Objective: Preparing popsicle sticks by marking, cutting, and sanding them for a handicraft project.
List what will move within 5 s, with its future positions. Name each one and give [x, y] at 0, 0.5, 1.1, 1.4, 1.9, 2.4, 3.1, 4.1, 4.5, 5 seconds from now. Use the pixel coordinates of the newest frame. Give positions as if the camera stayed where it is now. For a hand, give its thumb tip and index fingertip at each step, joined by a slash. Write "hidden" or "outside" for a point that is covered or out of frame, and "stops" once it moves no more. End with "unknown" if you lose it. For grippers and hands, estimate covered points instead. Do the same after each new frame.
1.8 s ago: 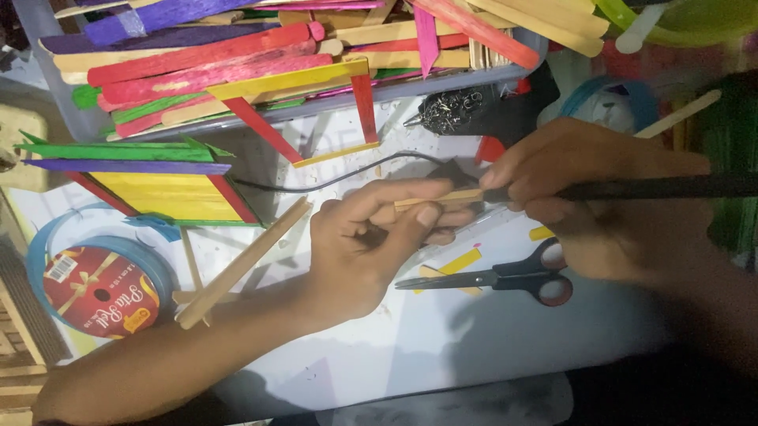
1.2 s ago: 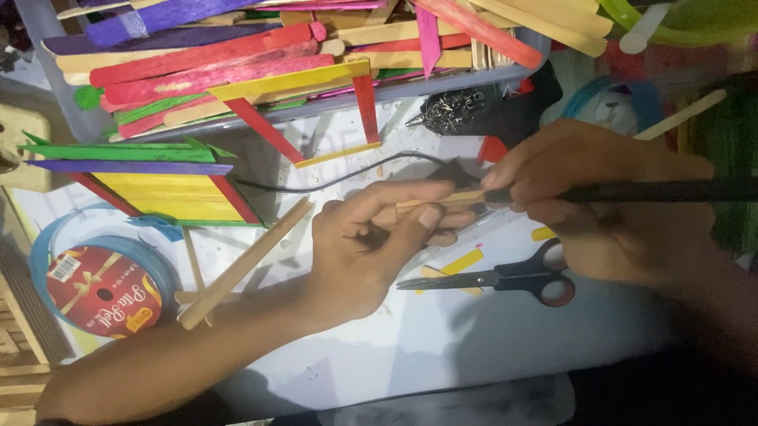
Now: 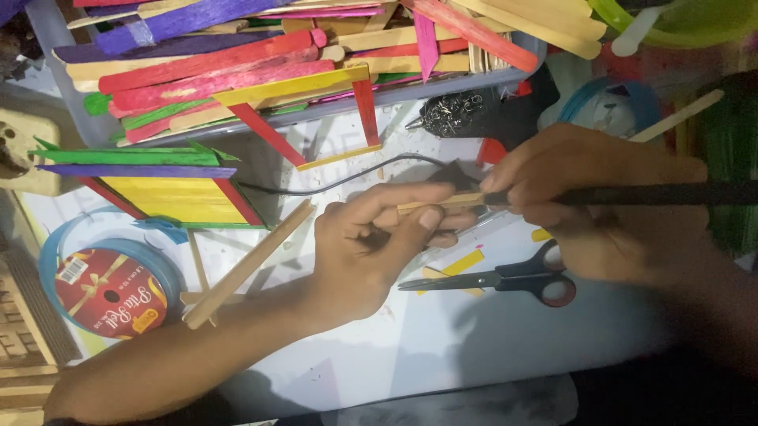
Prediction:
dark pencil: [628, 194] [627, 193] [628, 189] [629, 190] [585, 228] [558, 276] [437, 330] stops
black and red scissors: [496, 278] [496, 278] [496, 278] [496, 278] [496, 278] [496, 278] [496, 278] [533, 329] [506, 257] [500, 226]
plain popsicle stick: [445, 202] [447, 203] [449, 203] [450, 203] [473, 206] [475, 261] [450, 159] [454, 164] [441, 173] [433, 185]
left hand: [432, 217]/[448, 193] [432, 217]/[450, 194] [433, 217]/[451, 193] [435, 219]/[453, 194] [438, 231]/[450, 190] [450, 264]/[463, 248] [398, 230]/[421, 182] [402, 224]/[422, 196] [383, 237]/[405, 209] [383, 236]/[397, 210]
right hand: [535, 235]/[527, 204] [533, 208]/[511, 196] [537, 208]/[514, 195] [541, 225]/[524, 196] [542, 226]/[525, 228] [571, 226]/[528, 264] [517, 320]/[473, 303] [598, 372]/[556, 327] [533, 348]/[506, 249] [530, 331]/[490, 228]

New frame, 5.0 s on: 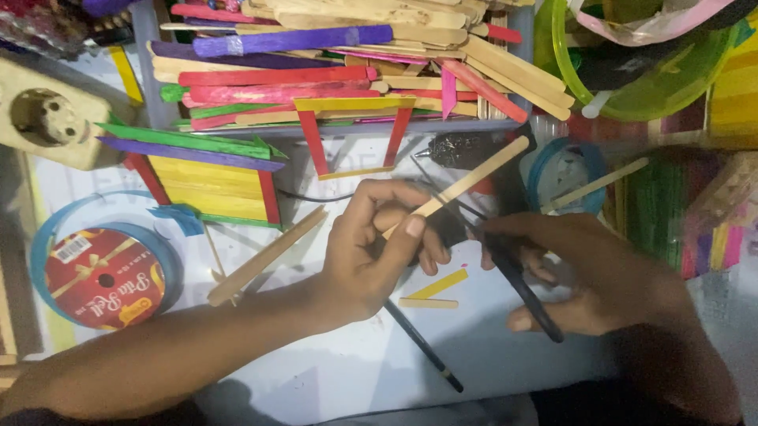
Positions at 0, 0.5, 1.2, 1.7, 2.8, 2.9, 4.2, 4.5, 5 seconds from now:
black and red scissors: [486, 243] [475, 232] [470, 229] stops
plain popsicle stick: [457, 187] [464, 195] [471, 196] [470, 195] [471, 195] [470, 195] [469, 196] [470, 195] [472, 203]
left hand: [415, 223]/[423, 206] [422, 218]/[438, 197] [428, 217]/[447, 196] [425, 215]/[445, 196] [428, 216]/[448, 193] [429, 216]/[449, 194] [426, 217]/[445, 195] [424, 215]/[444, 196] [428, 222]/[447, 202]
right hand: [509, 330]/[479, 241] [489, 324]/[465, 219] [476, 317]/[463, 215] [476, 318]/[465, 216] [472, 313]/[466, 214] [471, 314]/[465, 213] [468, 314]/[464, 214] [466, 310]/[458, 208] [469, 314]/[458, 219]

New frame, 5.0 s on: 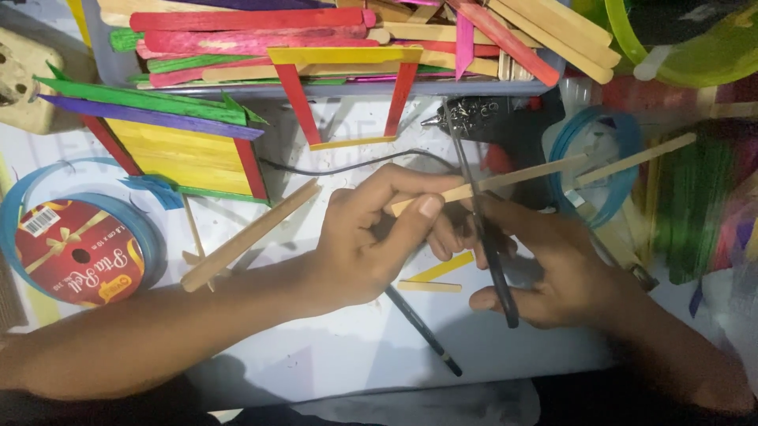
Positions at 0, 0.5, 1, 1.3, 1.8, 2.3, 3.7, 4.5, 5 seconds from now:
black and red scissors: [478, 211] [476, 206] [543, 280] [497, 277] stops
plain popsicle stick: [486, 185] [435, 201] [421, 195] [442, 221] [479, 242] [518, 207] hidden hidden [508, 235]
dark sandpaper piece: hidden hidden [452, 200] [452, 200] [452, 200] [457, 192] [488, 246] [501, 244] [457, 208]
left hand: [431, 207]/[455, 183] [428, 209]/[453, 185] [415, 201]/[433, 184] [437, 227]/[449, 209] [453, 250]/[466, 234] [470, 264]/[474, 240] [483, 271]/[498, 269] [478, 252]/[505, 224] [443, 243]/[469, 219]
right hand: [474, 304]/[467, 199] [472, 295]/[469, 195] [589, 311]/[576, 308] [558, 327]/[532, 289] [482, 249]/[469, 244] [528, 223]/[527, 207] [509, 273]/[511, 281] [637, 232]/[640, 231] [504, 242]/[486, 231]

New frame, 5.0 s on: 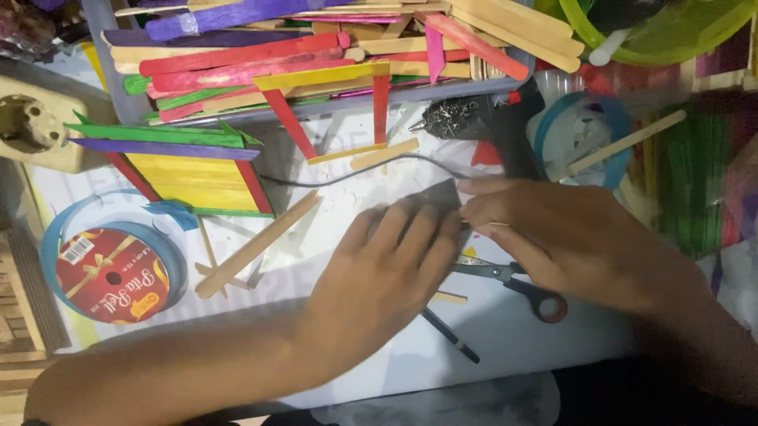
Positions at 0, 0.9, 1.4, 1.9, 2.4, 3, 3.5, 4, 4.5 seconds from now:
plain popsicle stick: [493, 224] [456, 205] hidden hidden hidden hidden hidden hidden hidden
dark sandpaper piece: [436, 201] [417, 213] stops
left hand: [431, 237]/[453, 211] [439, 314]/[436, 230] [432, 305]/[440, 258] [419, 301]/[431, 262] [423, 314]/[427, 277] [412, 315]/[420, 281] [411, 310]/[420, 275] [411, 308]/[424, 266] [412, 305]/[422, 260]
right hand: [490, 231]/[471, 222] [452, 214]/[440, 189] [420, 241]/[392, 216] [463, 236]/[461, 231] [432, 242]/[430, 231] [463, 251]/[444, 229] [443, 244]/[447, 236] [442, 240]/[433, 226] [432, 243]/[428, 231]

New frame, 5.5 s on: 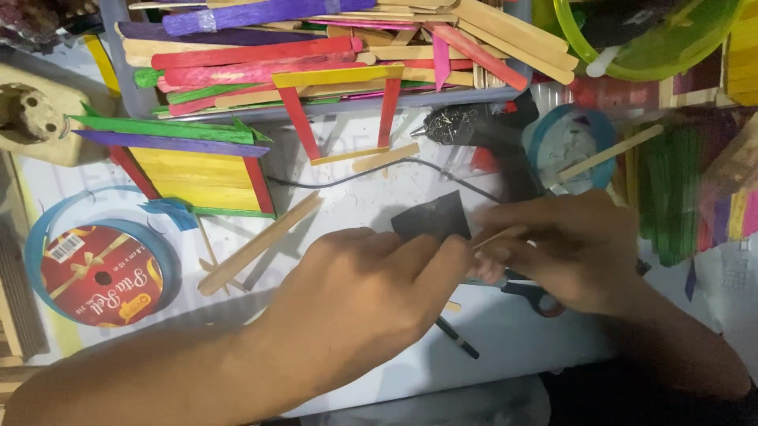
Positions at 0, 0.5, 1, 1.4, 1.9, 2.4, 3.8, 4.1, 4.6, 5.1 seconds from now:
plain popsicle stick: [497, 238] [462, 211] hidden hidden hidden hidden hidden hidden hidden [479, 213]
left hand: [442, 255]/[428, 275] [427, 257]/[424, 262] [406, 232]/[429, 219] [432, 244]/[430, 201] [420, 248]/[428, 197] [431, 252]/[434, 202] [431, 253]/[434, 207] [427, 256]/[434, 205] [429, 252]/[432, 203] [438, 246]/[419, 214]
right hand: [489, 256]/[482, 210] [461, 214]/[489, 228] [461, 232]/[466, 230] [446, 237]/[444, 233] [479, 231]/[453, 221] [458, 242]/[447, 235] [438, 244]/[434, 235] [430, 242]/[441, 240] [431, 236]/[441, 235] [458, 224]/[455, 236]

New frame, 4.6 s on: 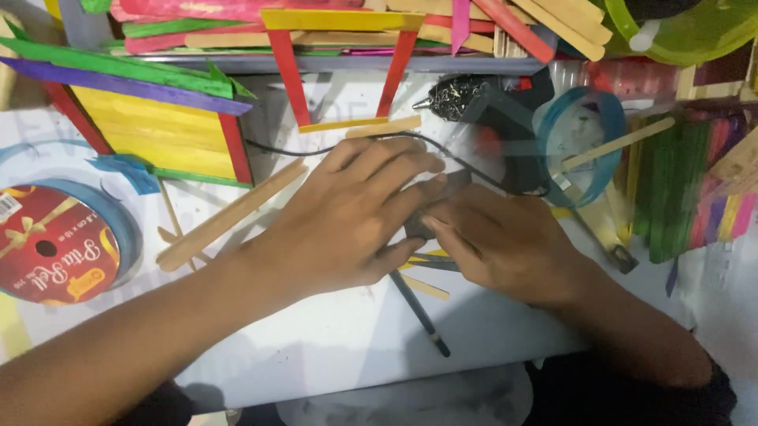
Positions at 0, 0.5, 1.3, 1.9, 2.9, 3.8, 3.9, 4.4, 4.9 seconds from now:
plain popsicle stick: hidden [488, 197] [480, 213] [488, 214] [353, 184] [357, 175] [357, 175] [357, 175] hidden
plain popsicle stick offcut: [384, 128] [384, 128] [384, 128] [384, 128] [384, 128] [376, 132] [377, 139] [466, 199] [438, 207]
left hand: [429, 236]/[438, 182] [441, 230]/[423, 194] [446, 236]/[425, 226] [441, 232]/[426, 232] [440, 284]/[408, 291] [438, 274]/[416, 276] [438, 273]/[416, 277] [441, 279]/[437, 272] [438, 223]/[441, 232]
right hand: [432, 219]/[443, 218] [469, 207]/[463, 220] [469, 220]/[458, 228] [474, 226]/[461, 227] [370, 199]/[354, 193] [436, 125]/[424, 148] [444, 123]/[440, 168] [480, 223]/[477, 202] [513, 240]/[505, 216]

